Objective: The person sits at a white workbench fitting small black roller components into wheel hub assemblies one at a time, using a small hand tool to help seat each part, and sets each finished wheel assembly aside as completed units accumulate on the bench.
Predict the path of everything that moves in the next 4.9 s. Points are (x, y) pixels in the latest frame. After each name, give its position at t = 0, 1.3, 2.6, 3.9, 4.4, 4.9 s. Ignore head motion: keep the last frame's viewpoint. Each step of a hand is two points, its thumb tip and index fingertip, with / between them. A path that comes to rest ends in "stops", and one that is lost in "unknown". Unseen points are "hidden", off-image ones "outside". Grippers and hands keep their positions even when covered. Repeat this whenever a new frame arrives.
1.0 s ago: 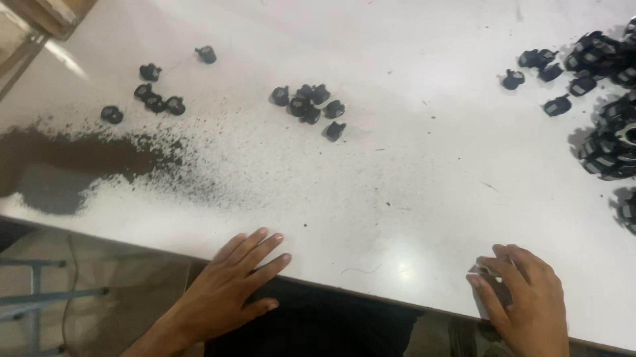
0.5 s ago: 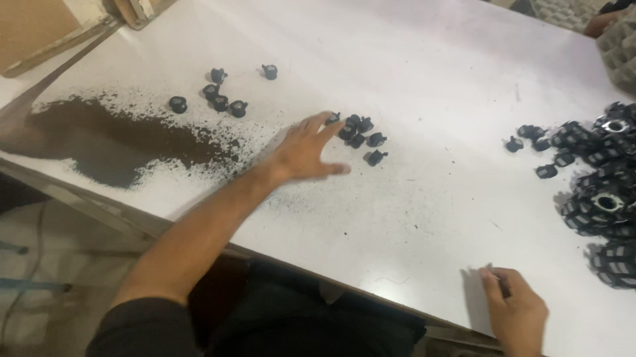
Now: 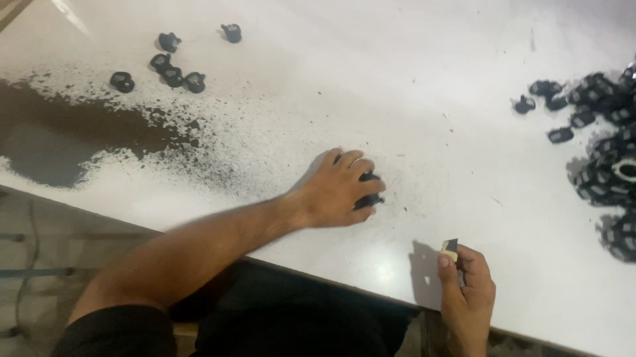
small blade tool with pale taped handle: (450, 250) (388, 258) (335, 258) (318, 297) (312, 289) (312, 288)
black plastic roller spool: (369, 200) (334, 243) stops
black plastic roller spool: (369, 178) (339, 227) stops
left hand: (368, 212)/(377, 187) (314, 260)/(324, 252) (297, 281)/(298, 271) (301, 279)/(300, 273) (298, 279)/(299, 272) (294, 281)/(296, 272)
right hand: (443, 255)/(447, 250) (391, 272)/(396, 265) (308, 283)/(323, 264) (312, 290)/(315, 287) (313, 288)/(312, 291) (312, 291)/(310, 288)

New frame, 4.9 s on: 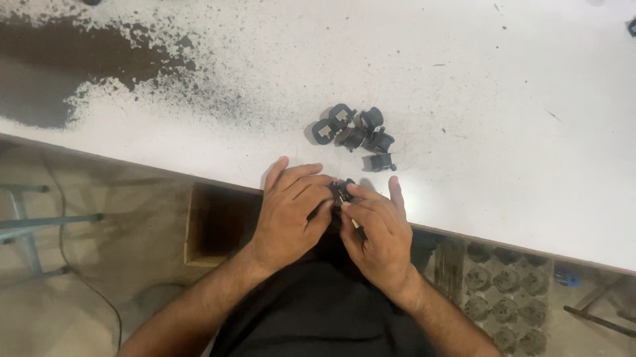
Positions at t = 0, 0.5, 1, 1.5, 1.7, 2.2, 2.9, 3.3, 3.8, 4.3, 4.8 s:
small blade tool with pale taped handle: (350, 210) (369, 175) (360, 178) (377, 181) (366, 219) (361, 216) (440, 178) (389, 171) (381, 180) (367, 221) (364, 217)
black plastic roller spool: (343, 191) (347, 188) (346, 195) (351, 193) (356, 196) (356, 197) (439, 169) (446, 163) stops
black plastic roller spool: (381, 162) (381, 162) (381, 162) (381, 162) (381, 162) (381, 162) (383, 141) (354, 178) (361, 192) stops
left hand: (329, 205)/(331, 196) (326, 193)/(326, 182) (336, 203)/(339, 195) (337, 201)/(330, 195) (342, 204)/(335, 199) (342, 207)/(334, 202) (362, 169)/(389, 143) (339, 190)/(350, 164) (347, 202)/(353, 189) (345, 205)/(345, 196) (343, 206)/(345, 201)
right hand: (349, 214)/(349, 210) (343, 206)/(360, 182) (343, 209)/(355, 187) (357, 211)/(369, 193) (360, 219)/(368, 216) (355, 221)/(361, 216) (432, 192)/(436, 182) (366, 207)/(377, 183) (355, 208)/(372, 193) (363, 221)/(375, 214) (357, 216)/(365, 212)

